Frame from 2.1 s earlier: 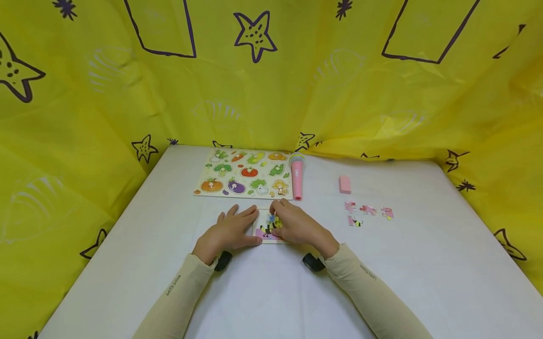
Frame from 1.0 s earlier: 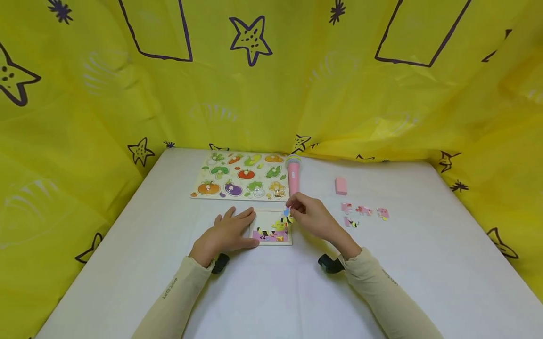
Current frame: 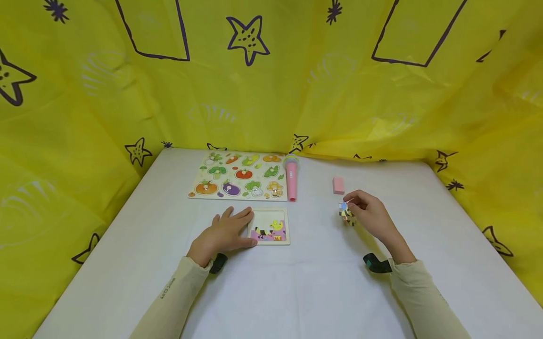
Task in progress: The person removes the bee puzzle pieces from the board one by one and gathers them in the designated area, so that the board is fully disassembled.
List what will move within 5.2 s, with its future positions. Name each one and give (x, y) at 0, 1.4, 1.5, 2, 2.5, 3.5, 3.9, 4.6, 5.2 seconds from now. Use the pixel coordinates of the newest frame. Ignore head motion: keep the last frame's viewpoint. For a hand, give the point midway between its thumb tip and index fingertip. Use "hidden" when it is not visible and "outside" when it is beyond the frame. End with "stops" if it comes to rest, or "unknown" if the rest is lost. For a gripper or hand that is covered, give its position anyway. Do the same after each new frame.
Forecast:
puzzle piece with blue wing and stripes: (344, 211) (364, 221) stops
right hand: (351, 203) (372, 217) (372, 218) (372, 215) (324, 210) (279, 228) stops

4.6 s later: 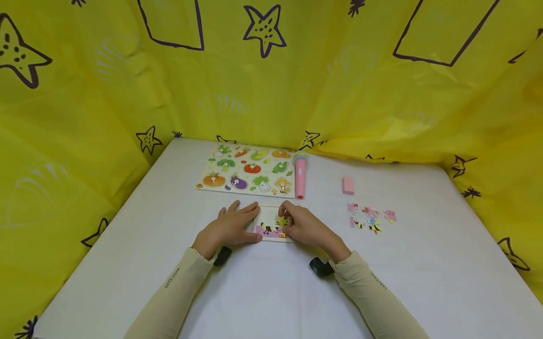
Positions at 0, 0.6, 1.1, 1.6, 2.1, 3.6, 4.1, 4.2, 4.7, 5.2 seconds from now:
puzzle piece with yellow bee face: (283, 221) (281, 221) (283, 220) (301, 215) (338, 217) (393, 228) stops
right hand: (286, 224) (284, 224) (285, 222) (305, 216) (343, 216) (402, 227) (404, 229) (403, 229) (399, 217) (362, 211)

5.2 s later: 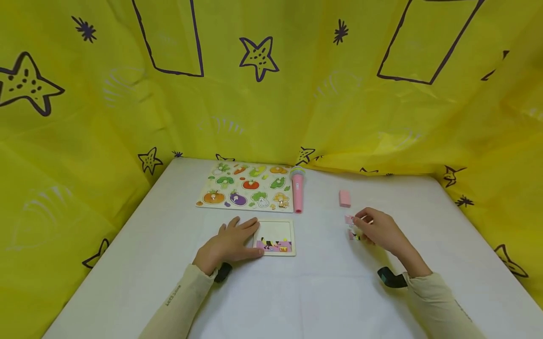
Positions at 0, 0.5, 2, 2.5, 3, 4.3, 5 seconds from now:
right hand: (358, 221) (321, 222) (269, 242) (269, 244) (270, 244) (265, 240) (264, 237)

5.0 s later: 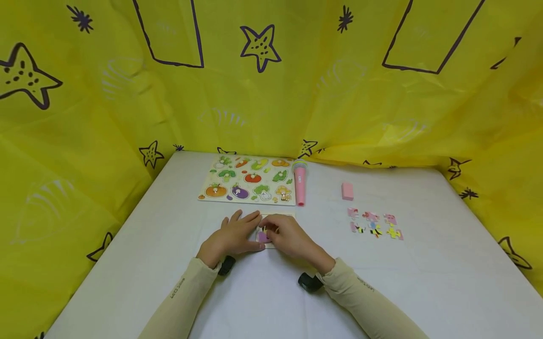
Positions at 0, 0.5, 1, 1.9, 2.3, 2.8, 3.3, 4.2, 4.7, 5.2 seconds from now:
pink corner puzzle piece: (263, 235) (275, 232) (295, 232) (339, 226) (352, 227) (361, 233) (359, 240) stops
right hand: (267, 231) (281, 228) (301, 227) (345, 223) (358, 225) (367, 232) (366, 240) (367, 238) (313, 224) (281, 233)

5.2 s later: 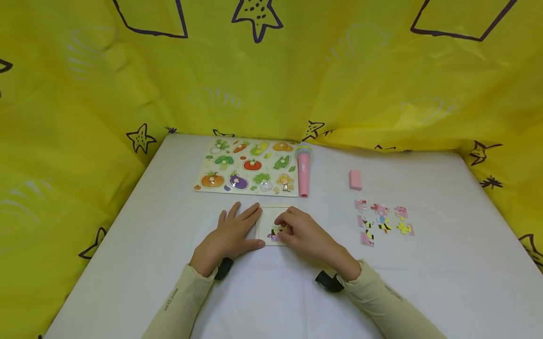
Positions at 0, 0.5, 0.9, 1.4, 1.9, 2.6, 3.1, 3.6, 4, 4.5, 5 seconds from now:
pink edge puzzle piece with bee legs: (275, 235) (277, 235) (276, 235) (276, 235) (276, 236) (302, 228) (341, 233) (382, 230) (391, 241) (388, 244) (386, 243)
right hand: (282, 231) (279, 236) (279, 238) (278, 238) (279, 239) (306, 227) (347, 232) (390, 229) (400, 239) (395, 242) (394, 241)

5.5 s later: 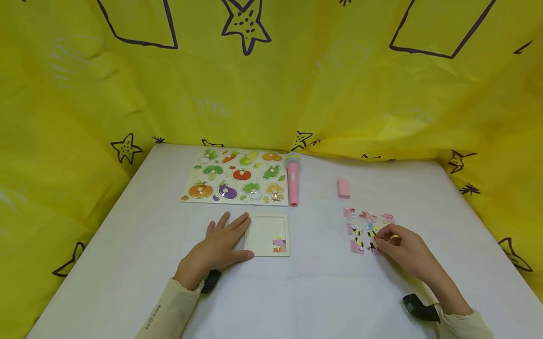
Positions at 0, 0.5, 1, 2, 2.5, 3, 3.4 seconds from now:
pink corner puzzle piece with honey pot: (279, 246) (279, 246) (279, 245) (280, 245) (291, 241) (342, 243) (398, 252)
right hand: (379, 242) (324, 233) (285, 241) (281, 247) (293, 238) (343, 239) (403, 249)

